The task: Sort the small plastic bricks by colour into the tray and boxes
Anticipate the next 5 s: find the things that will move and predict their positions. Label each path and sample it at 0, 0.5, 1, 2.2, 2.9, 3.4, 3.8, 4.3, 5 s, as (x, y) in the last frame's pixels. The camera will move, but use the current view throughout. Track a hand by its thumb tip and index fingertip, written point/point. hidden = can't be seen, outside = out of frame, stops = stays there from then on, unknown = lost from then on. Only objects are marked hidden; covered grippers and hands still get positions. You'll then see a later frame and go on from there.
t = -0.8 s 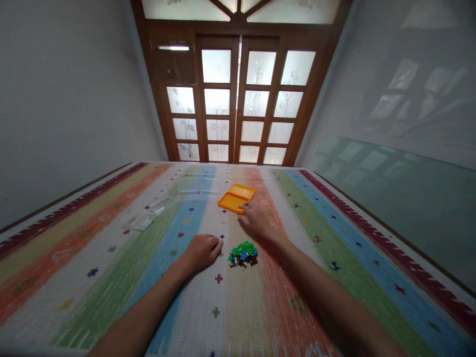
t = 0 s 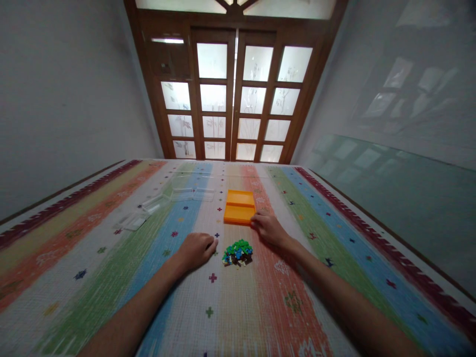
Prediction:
clear hinged plastic box: (202, 185) (202, 185) (202, 185) (212, 206) (211, 214) stops
clear hinged plastic box: (183, 184) (183, 184) (183, 184) (183, 184) (183, 184) (183, 184) (183, 186) (190, 190) (265, 215)
left hand: (217, 242)/(208, 254) (217, 241)/(207, 254) (215, 234)/(207, 245) (210, 224)/(212, 225) (213, 230)/(217, 226) (183, 199)/(185, 194) (180, 202)/(185, 201) (189, 201)/(197, 199) (219, 222)/(224, 215)
right hand: (253, 223)/(251, 227) (255, 229)/(253, 234) (253, 229)/(251, 234) (253, 230)/(250, 231) (253, 230)/(250, 232) (253, 230)/(250, 231) (255, 230)/(250, 230) (255, 226)/(248, 218) (272, 232)/(272, 237)

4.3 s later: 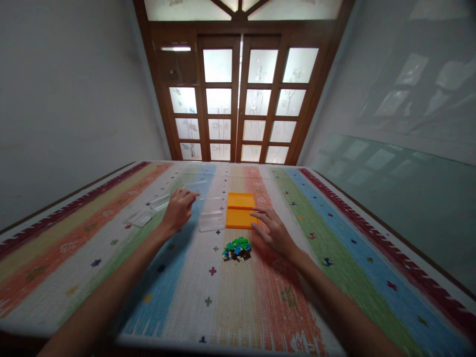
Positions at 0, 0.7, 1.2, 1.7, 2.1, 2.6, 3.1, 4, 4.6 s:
clear hinged plastic box: (193, 188) (264, 213) (273, 215) stops
larger clear hinged plastic box: (160, 201) (160, 201) (160, 201) (162, 202) (164, 192) (244, 220) (305, 222) (305, 228) (306, 228)
left hand: (193, 199)/(200, 197) (219, 218)/(224, 213) (168, 209)/(166, 202) (167, 209)/(168, 209) (166, 201)/(169, 199) (238, 248)/(245, 246) (212, 230)/(215, 226) (170, 220)/(166, 212) (153, 215)/(151, 216)
right hand: (254, 224)/(248, 216) (271, 230)/(271, 235) (279, 231)/(280, 236) (278, 232)/(277, 236) (278, 231)/(275, 225) (248, 249)/(245, 248) (301, 238)/(302, 243) (305, 246)/(303, 243) (293, 245)/(289, 240)

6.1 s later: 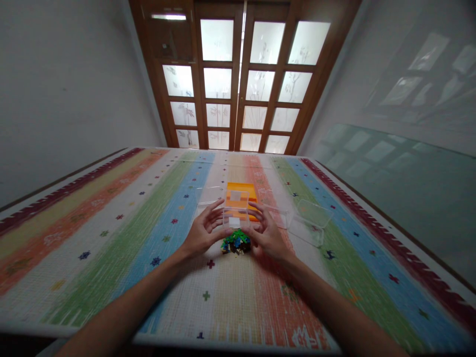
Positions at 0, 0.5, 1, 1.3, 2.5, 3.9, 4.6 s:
clear plastic box with white label: (237, 211) (225, 208) (223, 207) (222, 206) (218, 208) stops
left hand: (232, 232)/(224, 202) (225, 226)/(215, 200) (223, 223)/(213, 198) stops
right hand: (243, 228)/(247, 205) (239, 240)/(239, 227) (246, 236)/(242, 237) (232, 260)/(222, 235) (252, 276)/(240, 242) (266, 240)/(257, 227) (270, 246)/(263, 238)

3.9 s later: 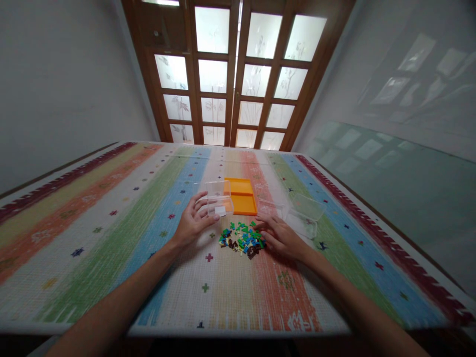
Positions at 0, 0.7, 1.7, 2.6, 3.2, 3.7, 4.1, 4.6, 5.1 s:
left hand: (219, 217)/(208, 194) (219, 218)/(209, 194) (220, 218)/(208, 194) (220, 219)/(208, 194) (224, 229)/(212, 196) (222, 224)/(213, 199) stops
right hand: (262, 233)/(253, 221) (266, 239)/(259, 231) (242, 251)/(240, 254) (241, 242)/(239, 245) (231, 213)/(226, 213) (242, 214)/(243, 218) (244, 247)/(238, 250) (242, 246)/(234, 250) (240, 240)/(236, 242)

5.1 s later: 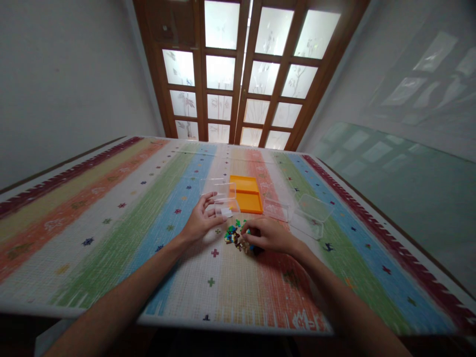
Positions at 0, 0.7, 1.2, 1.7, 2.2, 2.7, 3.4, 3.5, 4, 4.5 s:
clear plastic box with white label: (224, 201) (228, 205) (226, 204) (226, 203) (226, 204) (226, 204) (232, 208) (232, 208) (228, 207) (226, 205)
left hand: (227, 219)/(218, 194) (231, 225)/(223, 198) (230, 223)/(223, 197) (228, 221)/(221, 198) (229, 221)/(222, 197) (230, 222)/(221, 197) (233, 230)/(224, 201) (233, 230)/(225, 201) (231, 225)/(224, 200) (230, 223)/(223, 199)
right hand: (245, 237)/(241, 239) (239, 214)/(235, 217) (246, 218)/(239, 220) (250, 248)/(244, 253) (244, 247)/(240, 250) (247, 234)/(244, 235) (242, 218)/(240, 219) (242, 217)/(241, 219) (247, 241)/(239, 244) (243, 249)/(241, 252)

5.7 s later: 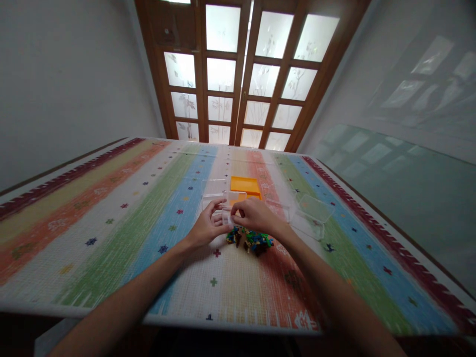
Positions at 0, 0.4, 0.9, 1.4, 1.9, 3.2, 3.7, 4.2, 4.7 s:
right hand: (236, 217)/(232, 219) (240, 214)/(235, 214) (247, 251)/(240, 252) (244, 242)/(236, 244) (245, 244)/(237, 246) (233, 213)/(231, 214) (247, 227)/(244, 229) (242, 242)/(236, 245) (241, 242)/(235, 246)

